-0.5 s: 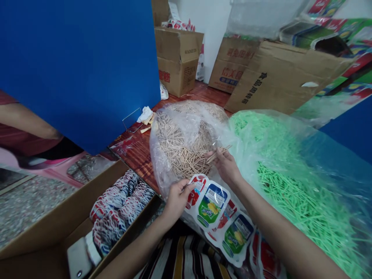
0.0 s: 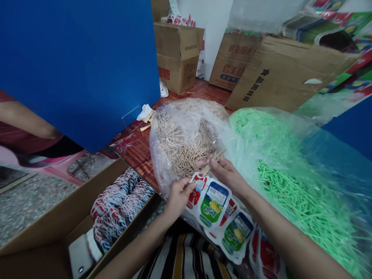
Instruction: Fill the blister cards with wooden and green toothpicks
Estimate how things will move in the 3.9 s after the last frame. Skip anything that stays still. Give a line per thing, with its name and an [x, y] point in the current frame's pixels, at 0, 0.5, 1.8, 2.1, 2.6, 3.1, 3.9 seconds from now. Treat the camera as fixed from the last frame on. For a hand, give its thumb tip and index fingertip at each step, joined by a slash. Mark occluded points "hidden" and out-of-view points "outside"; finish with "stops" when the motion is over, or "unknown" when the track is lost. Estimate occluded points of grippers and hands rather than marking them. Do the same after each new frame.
red and green printed blister card strip: [220, 214] [220, 215] [212, 211] [217, 213] [229, 220] [239, 230] [265, 247]
small bunch of wooden toothpicks: [212, 162] [214, 163] [199, 169] hidden hidden hidden hidden
left hand: [197, 183]/[198, 187] [198, 185]/[198, 187] [187, 185]/[189, 187] [193, 185]/[194, 187] [210, 189]/[210, 190] [230, 202]/[227, 202] [256, 224]/[247, 222]
right hand: [212, 160]/[204, 161] [215, 162]/[209, 164] [203, 164]/[202, 164] [218, 160]/[223, 137] [221, 183]/[213, 178] [237, 214]/[231, 195] [274, 185]/[268, 185]

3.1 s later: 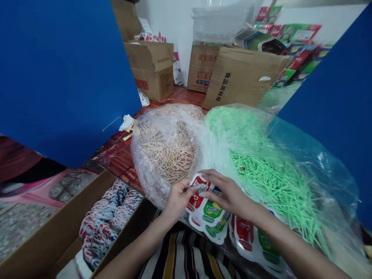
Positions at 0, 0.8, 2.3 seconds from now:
red and green printed blister card strip: [208, 208] [233, 218] [199, 204]
left hand: [200, 187]/[200, 188] [223, 201]/[219, 202] [178, 186]/[180, 186]
right hand: [204, 194]/[200, 180] [245, 168]/[241, 170] [185, 154]/[188, 156]

